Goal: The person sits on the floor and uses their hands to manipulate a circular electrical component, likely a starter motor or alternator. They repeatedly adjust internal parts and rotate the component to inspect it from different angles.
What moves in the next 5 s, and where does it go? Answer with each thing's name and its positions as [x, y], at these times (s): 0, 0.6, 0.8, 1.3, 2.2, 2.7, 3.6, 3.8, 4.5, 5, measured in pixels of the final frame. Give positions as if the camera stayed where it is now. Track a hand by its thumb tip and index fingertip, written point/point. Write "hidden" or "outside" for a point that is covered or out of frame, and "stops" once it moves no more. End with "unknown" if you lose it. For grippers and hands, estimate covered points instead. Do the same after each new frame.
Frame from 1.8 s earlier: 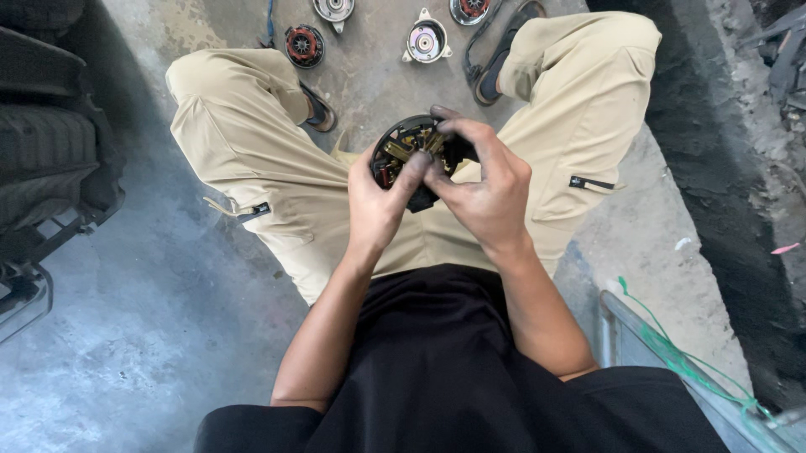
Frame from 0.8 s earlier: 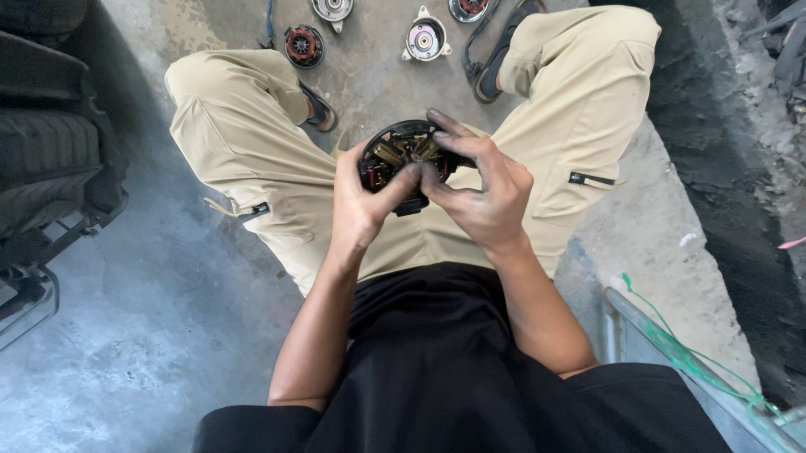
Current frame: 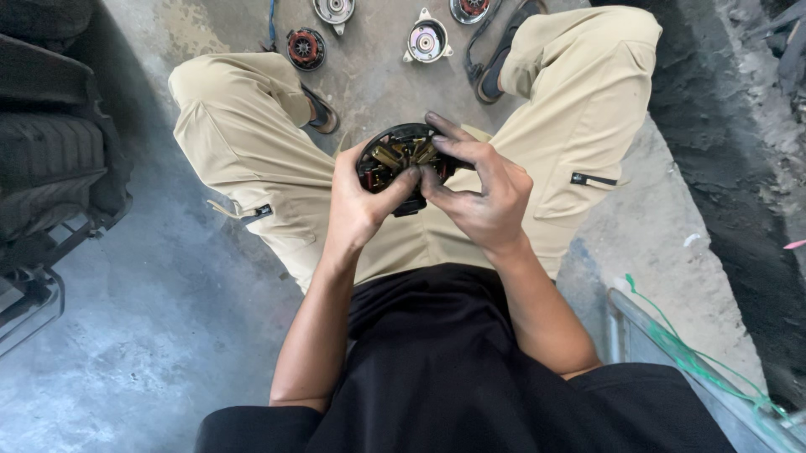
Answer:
left hand: [415, 173]/[416, 147] [410, 164]/[416, 142] [418, 174]/[418, 142] [352, 135]/[379, 137] [406, 158]/[417, 141] [405, 168]/[411, 136] [413, 155]/[419, 139] [416, 157]/[421, 140] [413, 147]/[428, 140] [407, 177]/[419, 146]
right hand: [418, 167]/[443, 145] [422, 165]/[452, 144] [423, 166]/[451, 143] [417, 164]/[437, 141] [419, 156]/[434, 137] [416, 158]/[428, 140] [415, 175]/[435, 135] [420, 175]/[440, 133] [426, 165]/[445, 138] [427, 162]/[449, 126]

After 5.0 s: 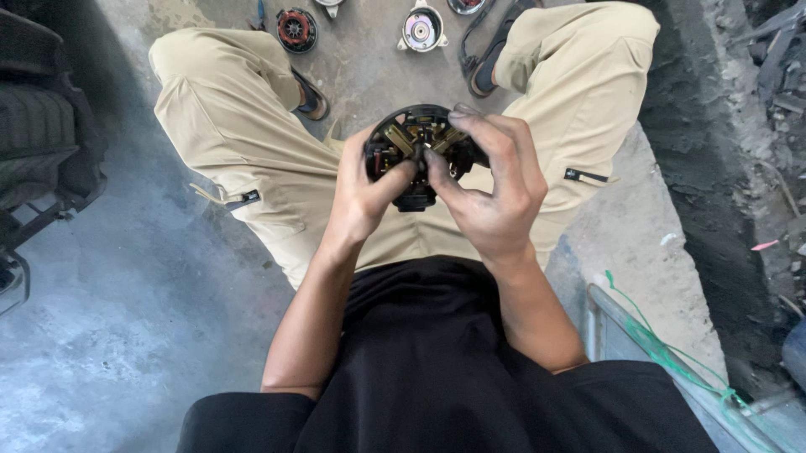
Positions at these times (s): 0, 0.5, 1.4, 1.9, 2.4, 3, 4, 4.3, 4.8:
black round brush holder plate: [417, 152] [419, 146] [380, 116] outside outside outside [319, 21] [348, 96] [340, 97]
copper-wound motor armature: [469, 3] [469, 3] [469, 3] [469, 3] outside outside [433, 79] [404, 96] [407, 98]
left hand: [410, 166]/[423, 133] [422, 148]/[421, 132] [385, 120]/[384, 99] outside outside outside [331, 19]/[317, 21] [362, 98]/[339, 87] [359, 102]/[348, 85]
right hand: [432, 151]/[461, 113] [435, 146]/[456, 114] [502, 70]/[513, 26] outside outside outside [458, 47]/outside [422, 180]/[444, 52] [374, 210]/[436, 92]

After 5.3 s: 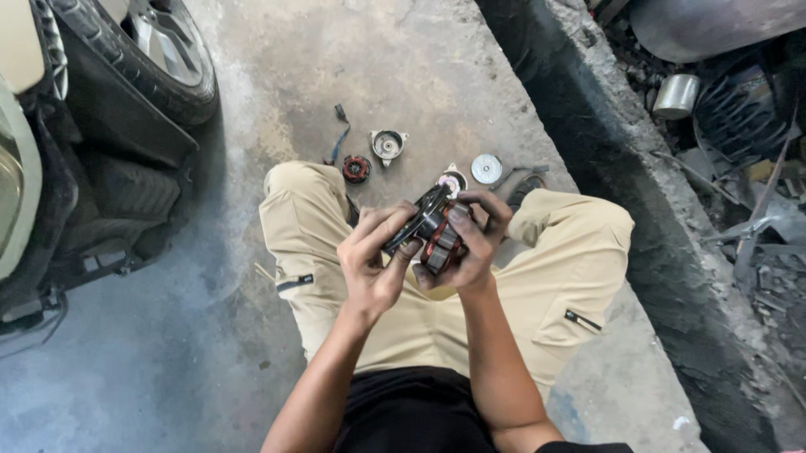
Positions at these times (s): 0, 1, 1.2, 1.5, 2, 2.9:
black round brush holder plate: [417, 220] [405, 206] [402, 202] [399, 192] [381, 187] [369, 184]
copper-wound motor armature: [443, 240] [442, 208] [441, 202] [439, 194] [430, 179] [467, 194]
left hand: [419, 242]/[410, 210] [396, 237]/[395, 202] [393, 231]/[392, 199] [387, 229]/[385, 190] [385, 221]/[368, 184] [357, 210]/[354, 186]
right hand: [412, 276]/[461, 214] [409, 239]/[441, 178] [406, 233]/[440, 174] [403, 224]/[436, 168] [406, 210]/[423, 152] [479, 204]/[481, 165]

